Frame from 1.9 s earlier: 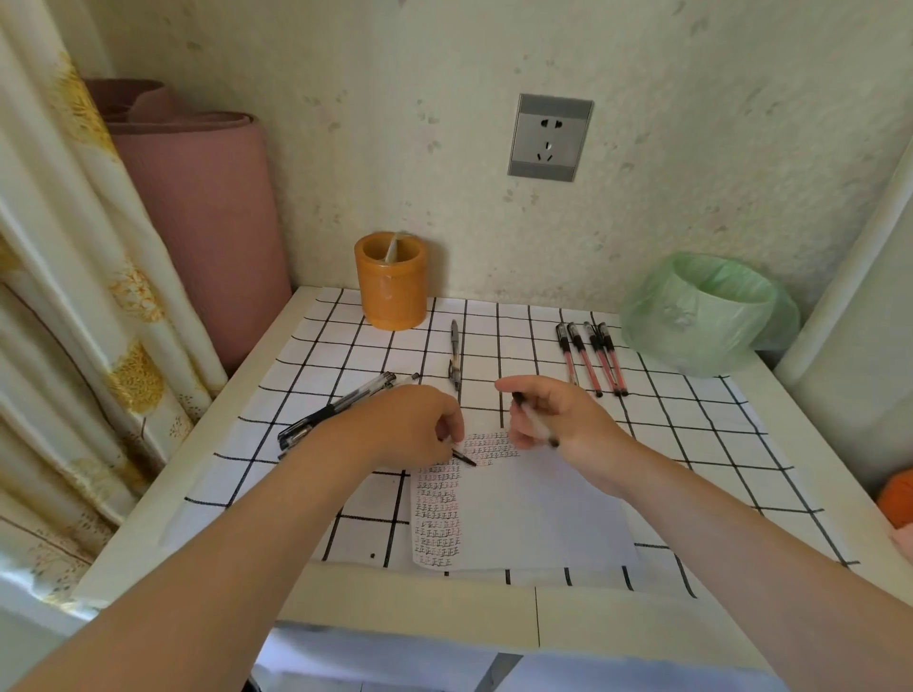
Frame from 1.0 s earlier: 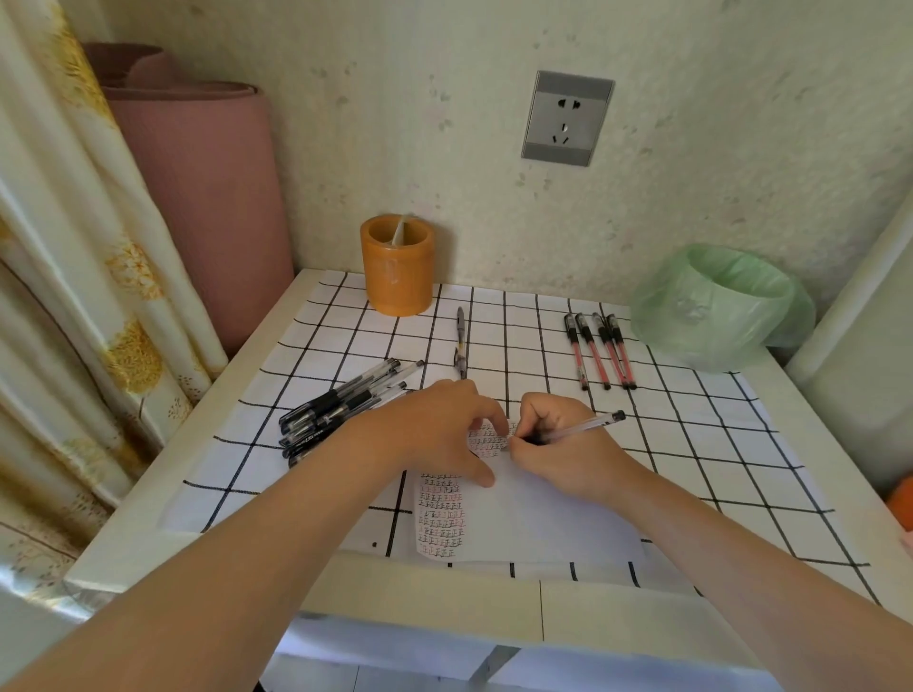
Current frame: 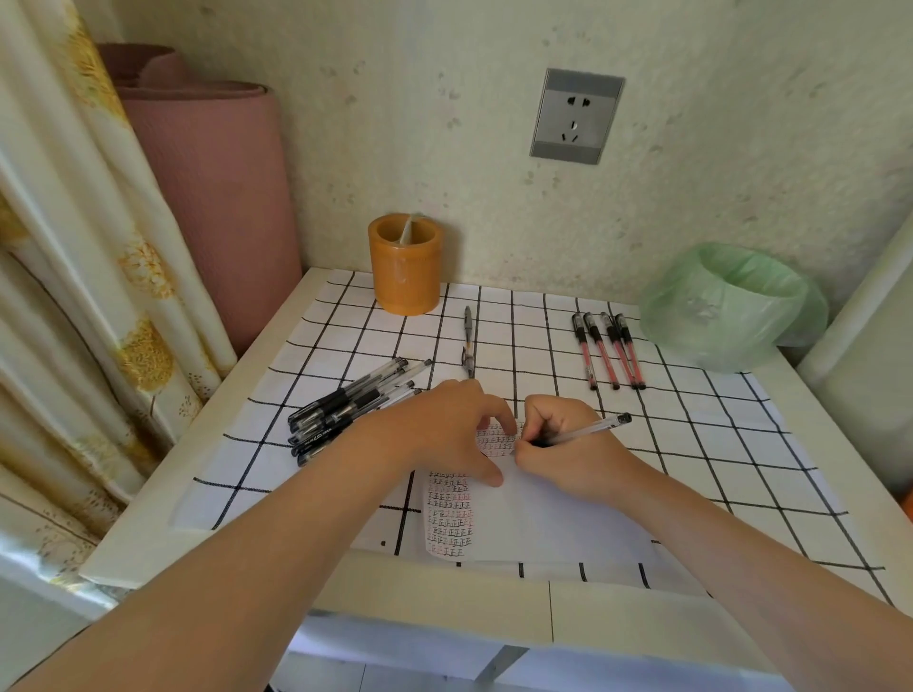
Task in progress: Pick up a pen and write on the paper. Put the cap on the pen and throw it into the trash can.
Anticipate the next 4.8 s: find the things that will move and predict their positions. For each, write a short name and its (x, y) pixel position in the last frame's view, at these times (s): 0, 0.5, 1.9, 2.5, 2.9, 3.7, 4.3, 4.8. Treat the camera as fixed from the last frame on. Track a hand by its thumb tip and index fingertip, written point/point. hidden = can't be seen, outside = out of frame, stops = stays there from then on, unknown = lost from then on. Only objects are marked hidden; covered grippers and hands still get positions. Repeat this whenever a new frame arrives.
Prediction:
clear pen with black grip: (578, 432) (576, 432) (529, 408) (582, 405) (683, 391) (735, 213) (708, 261) (708, 261)
pen cap with black clip: hidden hidden (480, 411) (555, 410) (673, 389) (722, 194) hidden hidden
left hand: (504, 479)/(520, 427) (505, 478)/(520, 427) (473, 399)/(484, 407) (569, 401)/(557, 416) (690, 371)/(663, 397) (616, 393)/(601, 340) (594, 358)/(580, 317) (403, 375)/(400, 362)
right hand: (522, 450)/(537, 449) (521, 451)/(535, 449) (517, 411)/(506, 401) (530, 423)/(584, 426) (653, 386)/(686, 410) (745, 215)/(730, 207) (638, 256)/(624, 257) (433, 364)/(412, 363)

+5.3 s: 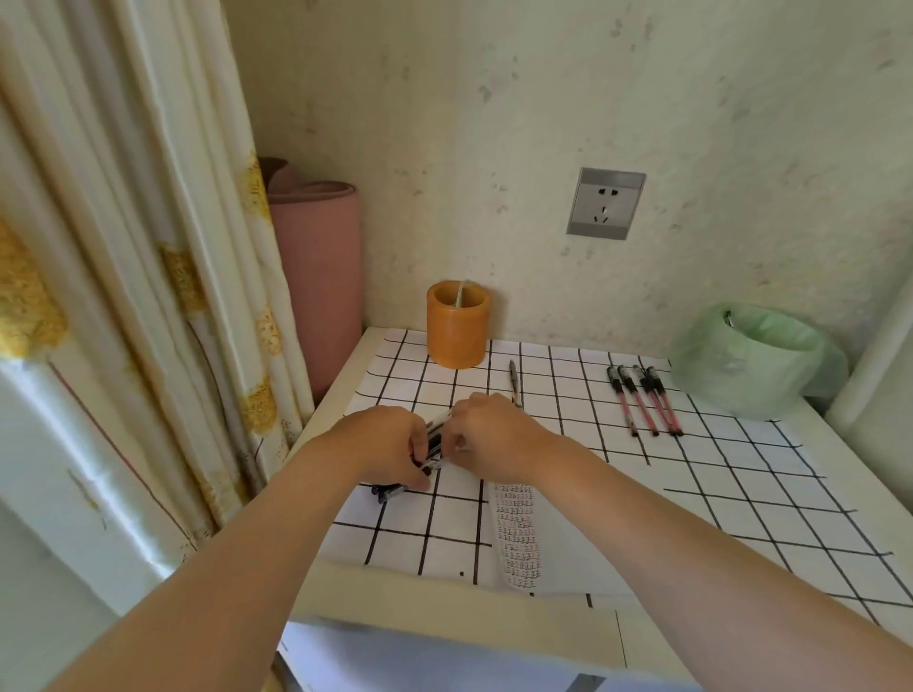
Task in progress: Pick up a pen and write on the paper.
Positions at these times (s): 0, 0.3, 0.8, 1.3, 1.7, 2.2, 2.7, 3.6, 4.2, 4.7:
clear pen with black grip: (435, 441) (474, 429) (548, 437) (563, 438) (588, 439) (623, 424) (624, 477) stops
pen cap with black clip: hidden hidden (516, 435) (534, 431) (519, 465) (529, 488) hidden hidden hidden hidden
left hand: (431, 484)/(421, 458) (459, 453)/(455, 438) (530, 445)/(530, 440) (547, 445)/(544, 436) (518, 472)/(515, 461) (564, 522)/(564, 457) (558, 514)/(565, 462) stops
right hand: (448, 454)/(444, 452) (496, 428)/(484, 423) (542, 439)/(539, 446) (553, 434)/(549, 444) (604, 446)/(572, 449) (597, 426)/(570, 432) (570, 488)/(578, 484) stops

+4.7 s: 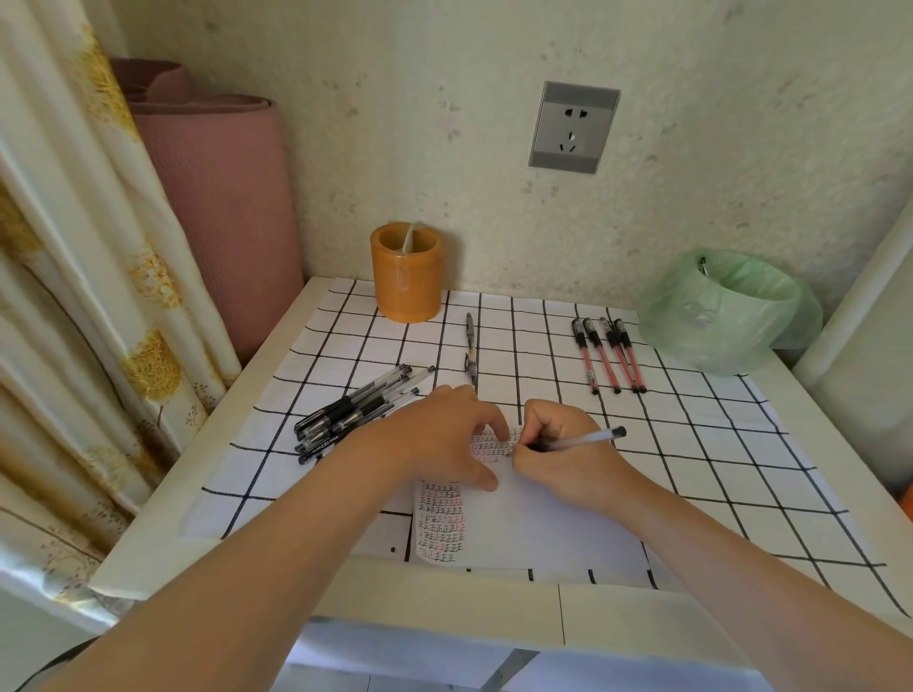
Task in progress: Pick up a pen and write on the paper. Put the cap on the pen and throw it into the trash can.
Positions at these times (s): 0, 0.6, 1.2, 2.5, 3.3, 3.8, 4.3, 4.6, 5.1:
clear pen with black grip: (573, 441) (581, 432) (552, 412) (532, 441) (699, 338) (742, 229) hidden hidden hidden
pen cap with black clip: hidden hidden (456, 448) (519, 442) (681, 296) (731, 203) hidden hidden hidden
left hand: (501, 481)/(514, 430) (497, 482)/(512, 430) (449, 445)/(455, 434) (529, 453)/(505, 452) (620, 362)/(628, 359) (630, 413)/(616, 362) (623, 399)/(614, 353) (568, 366)/(561, 346) (370, 408)/(370, 405)
right hand: (520, 455)/(531, 453) (526, 447)/(537, 447) (545, 402)/(520, 365) (476, 471)/(546, 461) (684, 330)/(683, 341) (739, 232)/(736, 229) (702, 253)/(688, 258) (572, 300)/(564, 311) (384, 400)/(376, 395)

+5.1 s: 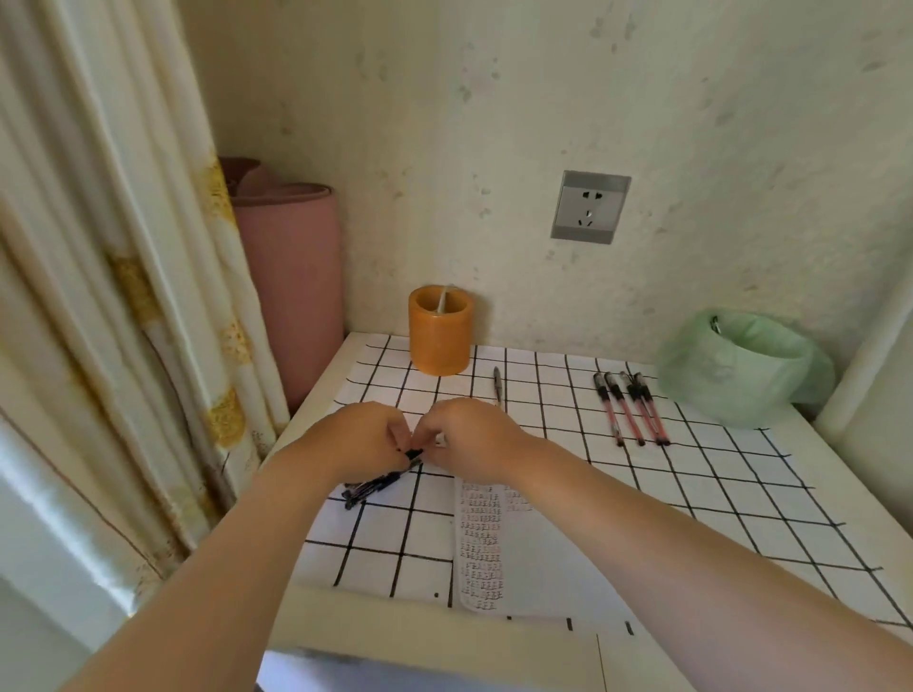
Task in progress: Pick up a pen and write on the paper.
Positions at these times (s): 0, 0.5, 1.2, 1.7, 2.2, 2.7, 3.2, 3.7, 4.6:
clear pen with black grip and black ink: hidden (414, 456) (519, 435) (561, 453) (594, 487) (589, 457) (601, 484) (598, 492) (598, 495)
pen cap with black clip: hidden hidden (487, 428) (522, 440) (498, 484) (509, 501) stops
left hand: (408, 457)/(408, 454) (396, 488)/(403, 458) (499, 428)/(498, 432) (533, 448)/(531, 449) (491, 486)/(498, 473) (519, 514)/(527, 484) (525, 523)/(541, 483) stops
right hand: (421, 450)/(413, 445) (427, 468)/(426, 462) (514, 441)/(502, 420) (524, 450)/(534, 456) (580, 459)/(547, 443) (556, 483)/(545, 480) (545, 499)/(559, 500) (545, 504)/(557, 504) (543, 507)/(553, 506)

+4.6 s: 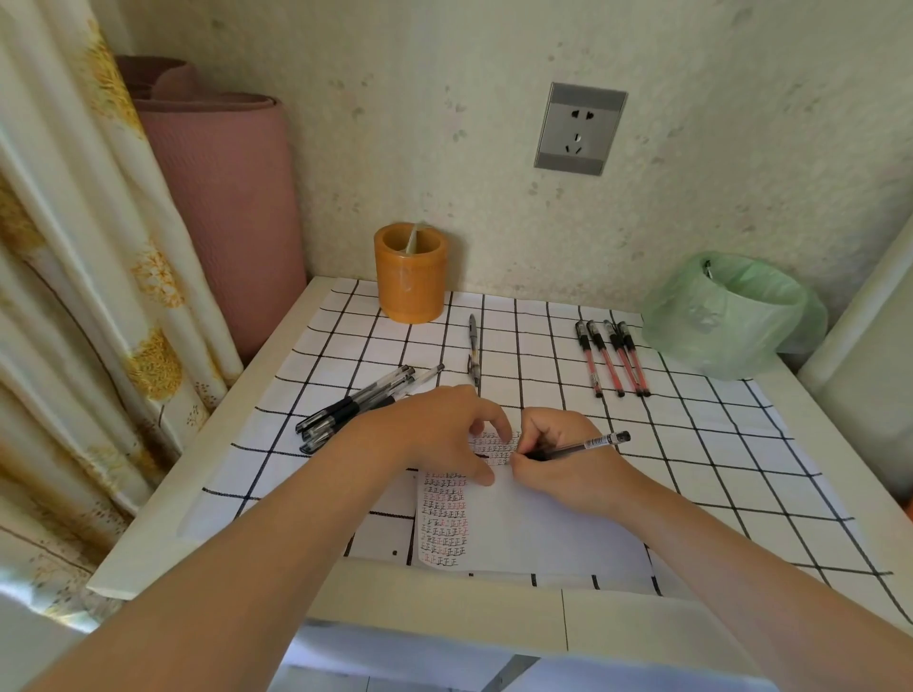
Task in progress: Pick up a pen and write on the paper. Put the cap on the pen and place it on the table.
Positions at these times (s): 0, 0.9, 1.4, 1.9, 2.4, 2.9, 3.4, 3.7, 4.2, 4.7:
clear pen with black grip and black ink: (575, 448) (569, 420) (533, 430) (520, 427) (532, 440) (480, 364) (497, 343) stops
clear pen with black grip: hidden hidden hidden hidden hidden hidden (416, 383) (406, 388) (423, 387) (481, 389)
pen cap with black clip: (482, 458) (471, 453) (472, 434) (482, 434) (515, 442) (438, 340) (496, 321) stops
left hand: (496, 477)/(514, 435) (463, 457)/(469, 438) (461, 440)/(464, 424) (482, 440)/(479, 428) (522, 451)/(509, 453) (428, 320)/(431, 322) (390, 404)/(387, 394) (378, 406)/(372, 401) (401, 384)/(410, 384) (456, 403)/(456, 387)
right hand: (517, 460)/(526, 460) (545, 415)/(520, 384) (516, 435)/(509, 428) (506, 428)/(492, 423) (480, 459)/(551, 455) (516, 395)/(503, 388) (504, 371)/(510, 370) (480, 363)/(498, 358) (445, 383)/(421, 348) (480, 388)/(471, 386)

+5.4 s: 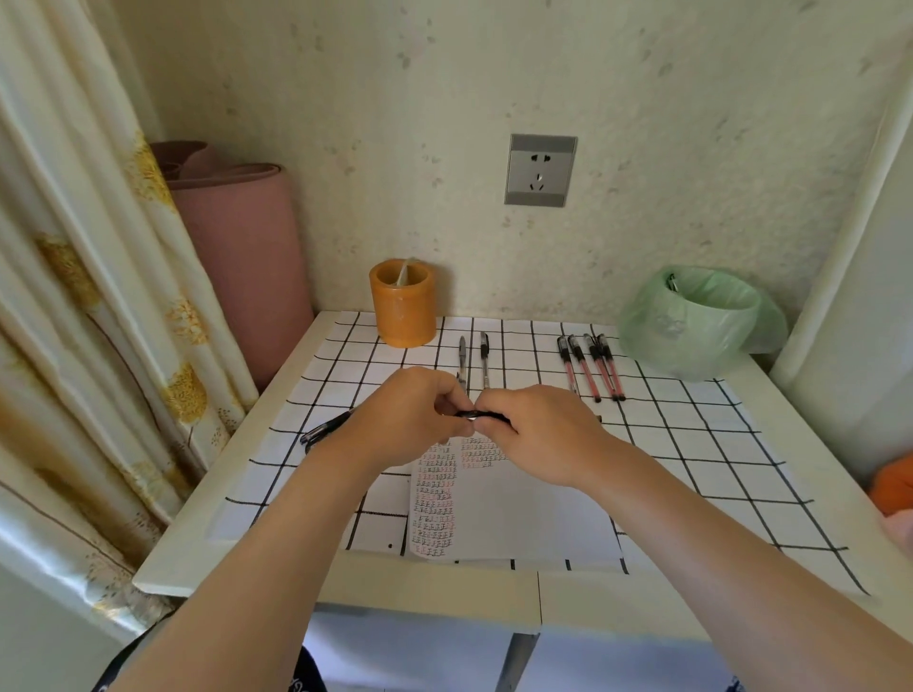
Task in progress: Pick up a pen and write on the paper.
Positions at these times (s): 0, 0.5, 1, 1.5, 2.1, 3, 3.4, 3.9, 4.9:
clear pen with black grip: (494, 417) (519, 410) (552, 399) (555, 436) (553, 444) (553, 447) (555, 448) (554, 447) (513, 412)
pen cap with black clip: (465, 414) (454, 426) (470, 465) (470, 467) (470, 467) (469, 468) (470, 467) (470, 466) (458, 421)
left hand: (472, 432)/(471, 421) (453, 439)/(449, 424) (472, 470)/(477, 439) (484, 483)/(501, 442) (483, 484)/(501, 442) (483, 484)/(500, 442) (484, 485)/(501, 441) (484, 485)/(501, 442) (454, 434)/(454, 414)
right hand: (475, 414)/(482, 424) (523, 413)/(500, 406) (516, 406)/(494, 413) (504, 457)/(511, 453) (503, 462)/(509, 459) (505, 464)/(514, 461) (504, 465)/(510, 462) (506, 465)/(513, 462) (501, 417)/(498, 404)

